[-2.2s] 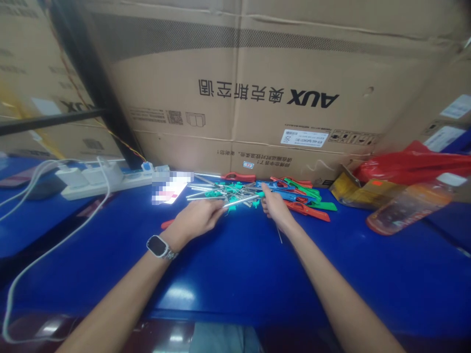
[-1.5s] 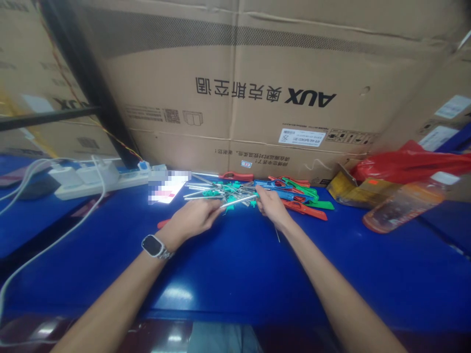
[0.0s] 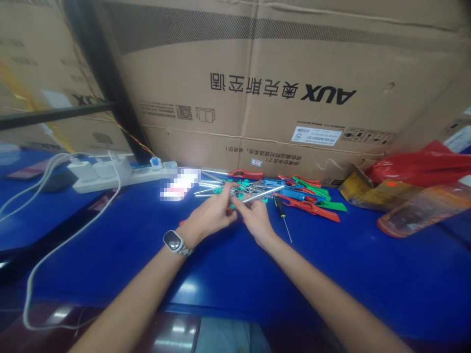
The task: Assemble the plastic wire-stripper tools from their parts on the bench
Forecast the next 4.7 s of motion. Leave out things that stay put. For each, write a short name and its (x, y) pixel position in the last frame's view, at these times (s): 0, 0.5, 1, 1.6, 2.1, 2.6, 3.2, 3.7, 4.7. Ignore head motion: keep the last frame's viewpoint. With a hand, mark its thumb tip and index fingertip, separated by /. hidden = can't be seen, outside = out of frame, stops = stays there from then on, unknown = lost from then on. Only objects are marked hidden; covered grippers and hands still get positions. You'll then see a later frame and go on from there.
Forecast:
red-handled tool with metal tube: (232, 206) (235, 203) (239, 200) (244, 200) (251, 194) (252, 199) (249, 192) (241, 172) (244, 175)
left hand: (234, 212)/(239, 187) (236, 210)/(240, 183) (235, 208)/(228, 208) (241, 208)/(242, 210) (253, 209)/(257, 200) (242, 182)/(242, 187) (244, 173)/(239, 190) (223, 172)/(228, 169) (228, 175)/(231, 176)
right hand: (232, 197)/(242, 209) (235, 195)/(239, 204) (249, 188)/(252, 195) (254, 187)/(249, 195) (241, 201)/(242, 198) (248, 213)/(247, 199) (249, 205)/(249, 190) (248, 170)/(241, 169) (256, 177)/(254, 171)

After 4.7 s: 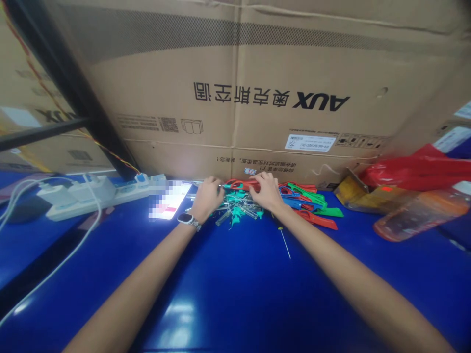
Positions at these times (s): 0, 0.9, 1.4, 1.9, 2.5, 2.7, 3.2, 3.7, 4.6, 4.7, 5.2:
red plastic handle shell: (316, 220) (316, 220) (298, 213) (297, 214) (293, 216) (278, 228) (261, 237) (256, 235) (254, 215) stops
red plastic handle shell: hidden hidden hidden (313, 217) (336, 233) (317, 228) (277, 205) (290, 221) stops
left hand: (221, 187)/(225, 187) (251, 229)/(255, 226) (290, 211)/(290, 205) (292, 215)/(292, 211) (293, 213)/(294, 215) (268, 228)/(266, 227) (254, 243)/(257, 242) (249, 241)/(248, 240) (253, 229)/(252, 226) stops
right hand: (250, 187)/(248, 181) (275, 213)/(269, 213) (307, 221)/(302, 206) (307, 221)/(300, 211) (323, 230)/(314, 226) (304, 224)/(295, 218) (275, 205)/(269, 197) (256, 244)/(256, 235) (254, 230)/(253, 228) stops

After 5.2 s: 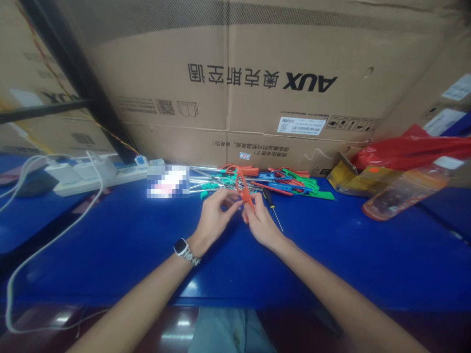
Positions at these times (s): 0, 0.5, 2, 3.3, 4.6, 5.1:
red plastic handle shell: (245, 192) (245, 199) (240, 214) (227, 210) stops
metal tube with white wire: hidden hidden hidden hidden (213, 174) (206, 166)
left hand: (242, 202)/(241, 198) (216, 202)/(212, 203) (234, 200)/(236, 203) (219, 194)/(217, 198) (216, 174)/(224, 171) (209, 166)/(214, 163)
right hand: (244, 204)/(245, 203) (251, 204)/(249, 205) (244, 214)/(241, 211) (244, 198)/(243, 199) (235, 193)/(237, 191) (242, 182)/(242, 182)

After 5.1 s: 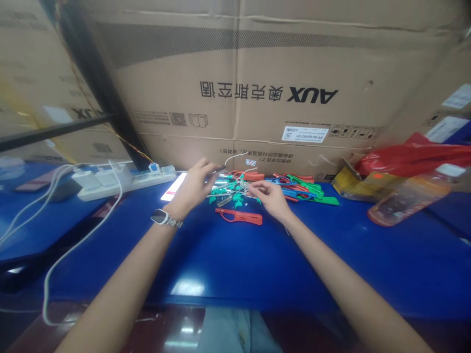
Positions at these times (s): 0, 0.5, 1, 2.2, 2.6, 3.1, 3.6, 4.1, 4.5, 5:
metal tube with white wire: (216, 174) (215, 178) (213, 176) (203, 174) (202, 175) (205, 175) (205, 178) (206, 200) (208, 209) (186, 218)
small clear plastic cartridge: hidden hidden hidden hidden (228, 202) (217, 207) (226, 202) (251, 208) (251, 212) (250, 212)
left hand: (219, 174)/(223, 170) (222, 182)/(220, 184) (218, 181)/(219, 181) (217, 183)/(214, 187) (216, 179)/(212, 184) (217, 185)/(214, 187) (221, 185)/(217, 188) (224, 201)/(214, 209) (225, 208)/(220, 212) (241, 216)/(238, 218)
right hand: (249, 188)/(249, 188) (247, 193)/(247, 192) (250, 191)/(250, 189) (231, 213)/(236, 217) (230, 209)/(227, 202) (230, 186)/(229, 189) (218, 216)/(220, 206) (245, 210)/(247, 207) (247, 216)/(244, 214) (246, 216)/(246, 214)

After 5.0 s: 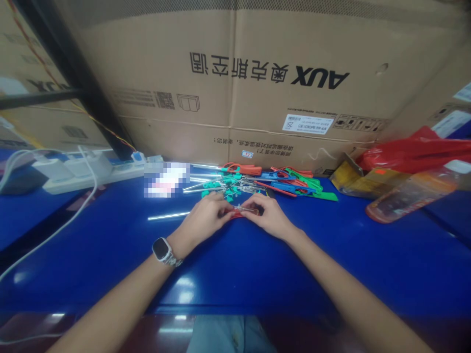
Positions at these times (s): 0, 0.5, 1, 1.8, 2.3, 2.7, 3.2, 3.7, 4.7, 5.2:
metal tube with white wire: (173, 215) (173, 216) (173, 215) (173, 215) (173, 215) (173, 215) (173, 215) (173, 215) (179, 212) (181, 208)
left hand: (236, 213)/(232, 214) (236, 211)/(233, 215) (235, 214)/(233, 209) (235, 211)/(231, 212) (236, 213)/(235, 212) (234, 215)/(236, 214) (235, 218)/(237, 216) (235, 219)/(234, 218) (201, 205)/(211, 199) (201, 213)/(212, 207)

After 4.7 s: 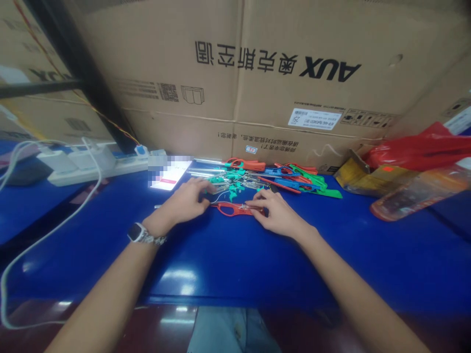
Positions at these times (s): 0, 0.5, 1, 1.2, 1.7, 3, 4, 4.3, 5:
metal tube with white wire: (184, 205) (185, 201) (186, 202) (186, 203) (188, 203) (201, 199) stops
left hand: (205, 199)/(215, 193) (205, 207)/(216, 202) (208, 193)/(213, 194) (208, 195)/(215, 194) (202, 208)/(214, 199) (216, 199)/(219, 198) (227, 180)/(231, 179) (229, 183)/(234, 183) (222, 184)/(222, 187)
right hand: (253, 210)/(245, 204) (248, 201)/(244, 200) (243, 190)/(242, 190) (241, 191)/(240, 192) (239, 197)/(237, 198) (253, 197)/(252, 198) (247, 193)/(244, 195) (249, 191)/(246, 193) (242, 188)/(243, 188)

